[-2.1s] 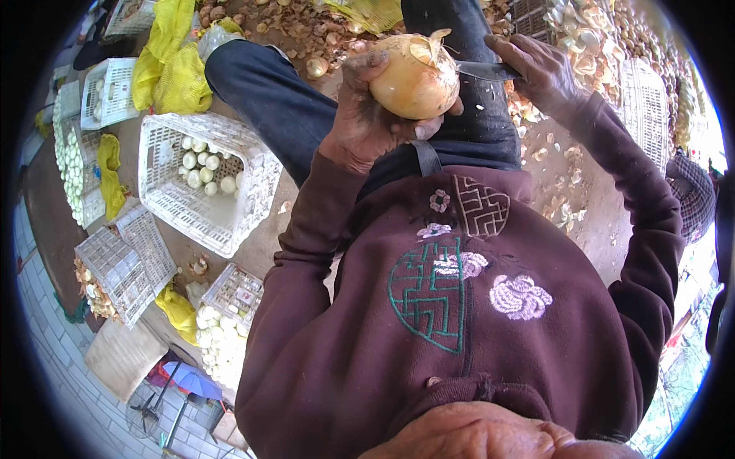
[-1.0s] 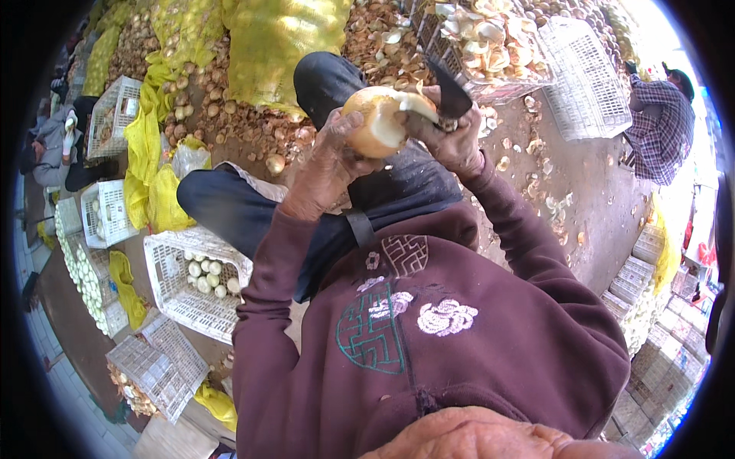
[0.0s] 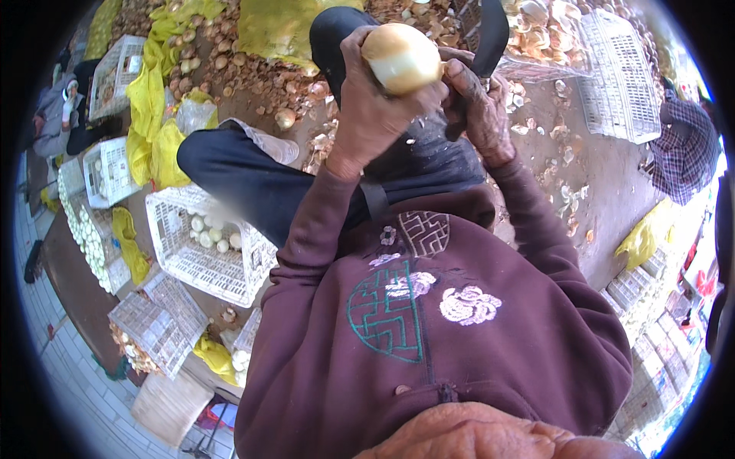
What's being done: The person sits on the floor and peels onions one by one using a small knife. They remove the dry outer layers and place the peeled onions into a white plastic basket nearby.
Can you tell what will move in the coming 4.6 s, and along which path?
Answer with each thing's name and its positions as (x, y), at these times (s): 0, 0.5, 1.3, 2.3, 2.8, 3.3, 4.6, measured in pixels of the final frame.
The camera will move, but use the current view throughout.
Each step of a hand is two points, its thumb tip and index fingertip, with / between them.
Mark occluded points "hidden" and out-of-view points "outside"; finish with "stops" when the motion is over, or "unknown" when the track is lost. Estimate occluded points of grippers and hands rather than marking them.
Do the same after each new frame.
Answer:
large yellow onion: (402, 60) (375, 91) (397, 90) (465, 70) (421, 66) (359, 98) (367, 106)
curved knife: (489, 48) (414, 86) (423, 82) (553, 62) (464, 27) (419, 86) (415, 70)
left hand: (432, 83)/(384, 31) (347, 90)/(390, 75) (350, 75)/(410, 65) (426, 39)/(479, 48) (454, 105)/(397, 36) (378, 112)/(355, 85) (355, 101)/(369, 94)
right hand: (457, 69)/(441, 75) (436, 110)/(423, 82) (449, 97)/(439, 69) (542, 64)/(550, 50) (451, 75)/(430, 59) (437, 114)/(418, 84) (422, 98)/(403, 76)

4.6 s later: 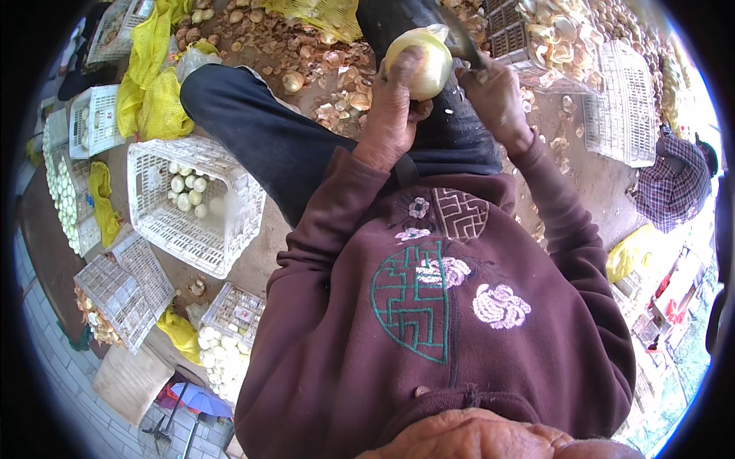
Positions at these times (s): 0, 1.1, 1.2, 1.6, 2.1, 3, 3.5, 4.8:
large yellow onion: (419, 64) (443, 85) (448, 90) (445, 85) (424, 72) (427, 77) (444, 72) (462, 85)
curved knife: (465, 46) (538, 61) (529, 62) (521, 67) (470, 71) (492, 46) (548, 49) (581, 67)
left hand: (414, 54)/(419, 56) (459, 118)/(441, 53) (457, 122)/(446, 57) (434, 112)/(439, 62) (417, 82)/(434, 54) (424, 87)/(425, 59) (461, 108)/(440, 37) (476, 119)/(475, 36)
right hand: (466, 73)/(452, 48) (505, 71)/(496, 75) (510, 69)/(505, 77) (523, 54)/(531, 82) (478, 95)/(476, 64) (470, 73)/(457, 59) (483, 57)/(475, 50) (556, 78)/(545, 66)

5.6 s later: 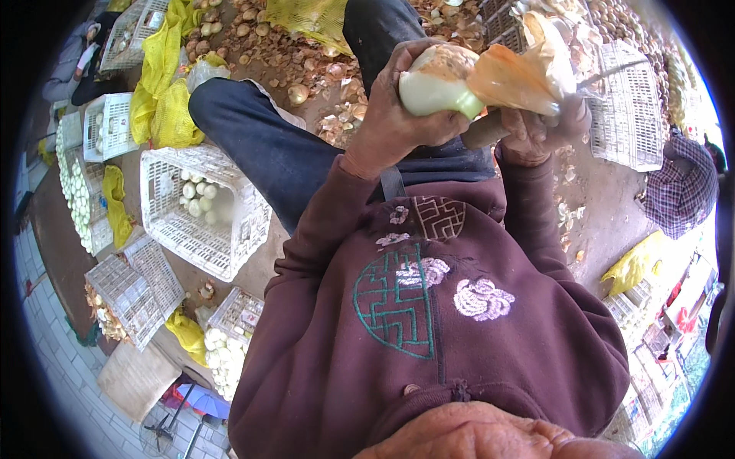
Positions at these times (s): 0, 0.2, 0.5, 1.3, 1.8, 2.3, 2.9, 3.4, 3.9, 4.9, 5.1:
large yellow onion: (441, 84) (434, 100) (424, 90) (415, 63) (407, 68) (414, 87) (408, 75) (424, 92) (411, 102) (427, 100) (421, 96)
curved knife: (591, 79) (584, 36) (608, 28) (456, 73) (516, 45) (466, 40) (536, 36) (563, 91) (587, 26) (487, 45) (511, 30)
left hand: (468, 125)/(446, 53) (451, 136)/(447, 62) (436, 113)/(431, 62) (451, 88)/(403, 43) (444, 85)/(398, 56) (443, 117)/(402, 66) (419, 90)/(399, 56) (439, 110)/(416, 64) (370, 117)/(411, 67) (379, 69)/(447, 82) (379, 73)/(445, 81)
right hand: (581, 93)/(556, 86) (593, 67)/(576, 83) (575, 28)/(577, 39) (477, 93)/(464, 69) (485, 68)/(477, 56) (457, 78)/(444, 60) (509, 51)/(512, 47) (459, 115)/(472, 86) (560, 31)/(562, 49) (460, 71)/(460, 57) (478, 46)/(476, 46)

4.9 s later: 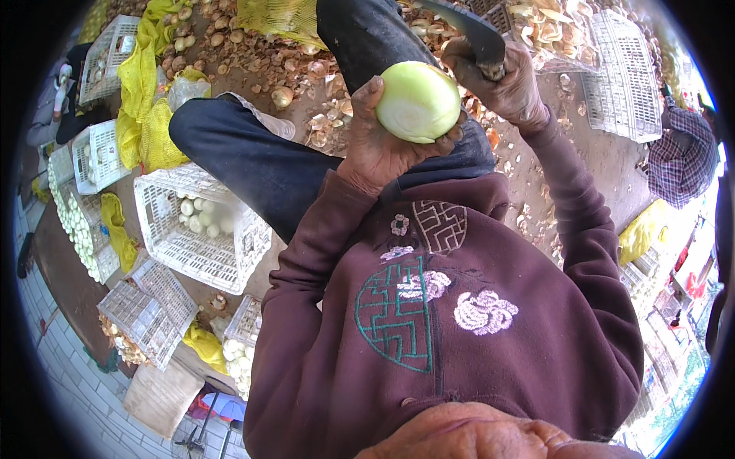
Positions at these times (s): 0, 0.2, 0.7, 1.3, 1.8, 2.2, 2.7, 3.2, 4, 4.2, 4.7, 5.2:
large yellow onion: (418, 101) (411, 99) (385, 76) (391, 72) (387, 98) (366, 118) (171, 234) hidden hidden hidden hidden hidden
curved knife: (479, 34) (503, 14) (515, 54) (494, 54) (486, 41) outside (582, 67) outside outside outside outside outside
onion with loose brown skin: (281, 96) (281, 96) (281, 96) (281, 96) (281, 96) (281, 96) (281, 96) (281, 96) (281, 96) (287, 101) (241, 54) (238, 37)
left hand: (362, 73)/(438, 78) (362, 80)/(436, 78) (422, 110)/(368, 39) (427, 101)/(367, 47) (418, 124)/(366, 60) (391, 179)/(327, 53) (171, 228)/(165, 241) (243, 126)/(227, 118) (289, 94)/(272, 105) (301, 95)/(280, 107) (236, 55)/(244, 50) (236, 41)/(235, 25)
right hand: (451, 65)/(450, 50) (468, 34)/(466, 33) (504, 96)/(505, 65) (489, 55)/(484, 31) (448, 74)/(443, 42) outside (582, 35)/(571, 36) outside outside outside outside (286, 22)/(288, 34)

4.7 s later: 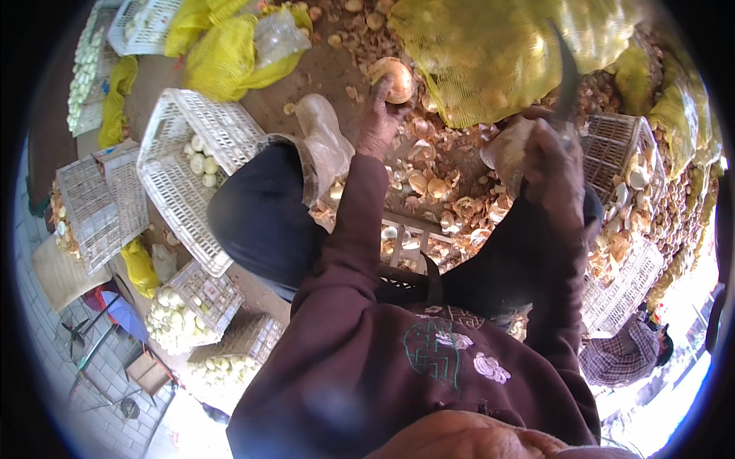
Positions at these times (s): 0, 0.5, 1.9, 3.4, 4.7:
curved knife: (567, 86) (564, 207) (489, 264) (510, 278) hidden
onion with loose brown skin: (392, 80) (493, 255) (421, 245) (458, 325) (323, 170)
left hand: (388, 80)/(393, 70) (494, 273)/(489, 188) (366, 207)/(447, 201) (451, 306)/(483, 278) (251, 166)/(306, 104)
right hand: (541, 124)/(529, 114) (516, 242)/(496, 220) (509, 293)/(515, 286) (525, 288)/(527, 285) (718, 250)/(720, 233)

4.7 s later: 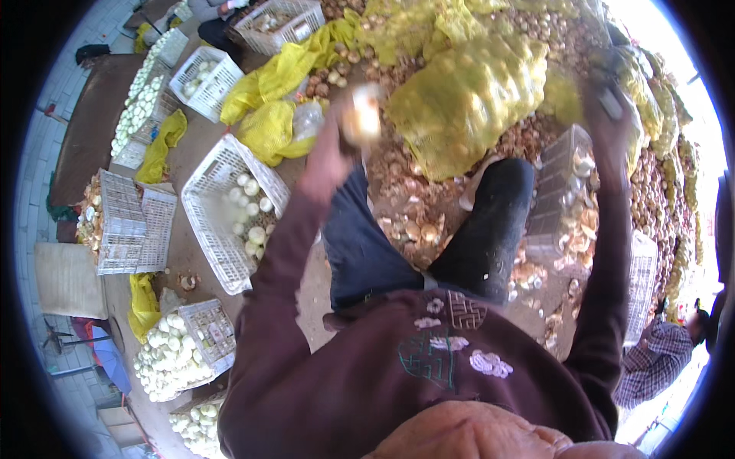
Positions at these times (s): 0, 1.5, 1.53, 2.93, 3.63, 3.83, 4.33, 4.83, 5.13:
curved knife: (606, 94) (459, 171) (461, 181) (537, 173) (487, 185) (484, 182) (520, 187) (596, 239) (569, 206)
onion with loose brown skin: (361, 116) (430, 195) (430, 198) (490, 175) (471, 170) (470, 173) (516, 186) (552, 202) (541, 203)
left hand: (336, 108)/(354, 103) (400, 194)/(410, 189) (404, 195)/(415, 189) (506, 195)/(487, 155) (474, 182)/(476, 164) (472, 183)/(478, 164) (528, 216)/(521, 177) (556, 229)/(558, 198) (539, 235)/(545, 180)
right hand: (585, 92)/(585, 89) (433, 184)/(442, 182) (436, 185)/(445, 181) (510, 192)/(491, 184) (497, 206)/(502, 176) (494, 206)/(499, 178) (523, 212)/(539, 187) (574, 243)/(569, 236) (547, 223)/(527, 205)

